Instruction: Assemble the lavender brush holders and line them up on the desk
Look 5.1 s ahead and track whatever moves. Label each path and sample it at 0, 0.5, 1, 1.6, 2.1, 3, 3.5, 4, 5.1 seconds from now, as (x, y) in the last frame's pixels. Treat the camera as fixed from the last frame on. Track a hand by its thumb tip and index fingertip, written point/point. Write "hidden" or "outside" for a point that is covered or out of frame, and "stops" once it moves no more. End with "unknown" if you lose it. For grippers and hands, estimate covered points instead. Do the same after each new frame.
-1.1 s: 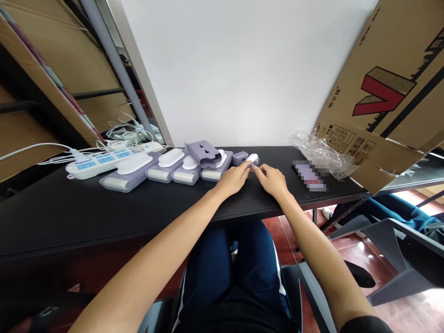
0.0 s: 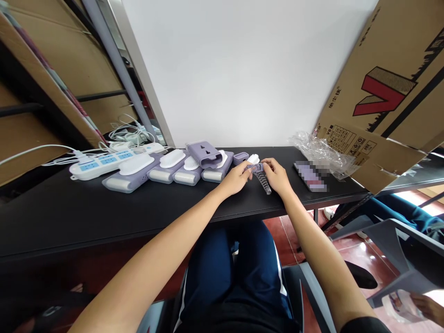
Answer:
lavender plate with metal spring: (260, 174) (258, 167) (254, 179) (249, 183) (246, 182) (245, 183) (245, 183) (245, 184) (255, 177)
small lavender end cap: (241, 157) (241, 157) (241, 157) (255, 148) (257, 148) (251, 149) (254, 151) (247, 156) (246, 159)
white oval mount: (253, 159) (253, 159) (253, 159) (253, 159) (253, 159) (253, 159) (253, 159) (253, 159) (266, 146)
left hand: (251, 170)/(255, 171) (255, 173)/(257, 162) (257, 177)/(257, 172) (254, 168)/(255, 172) (252, 167)/(252, 174) (249, 166)/(249, 175) (250, 167)/(250, 176) (249, 167)/(248, 176) (218, 163)/(213, 147)
right hand: (265, 165)/(261, 164) (261, 169)/(259, 166) (255, 159)/(254, 153) (253, 147)/(256, 144) (259, 140)/(256, 146) (252, 143)/(251, 148) (255, 143)/(253, 150) (247, 150)/(246, 154) (259, 152)/(265, 146)

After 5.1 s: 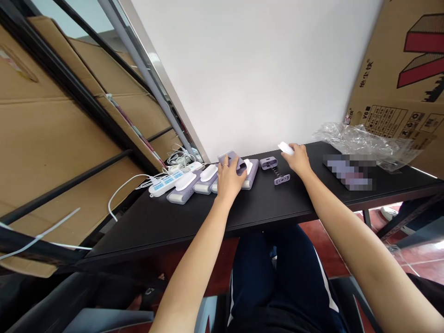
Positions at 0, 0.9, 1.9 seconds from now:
white oval mount: (286, 148) (263, 148) (252, 156)
lavender holder shell with keyholes: (232, 162) (246, 156) hidden
right hand: (282, 154)/(288, 146) (253, 148)/(256, 145) (251, 155)/(252, 142)

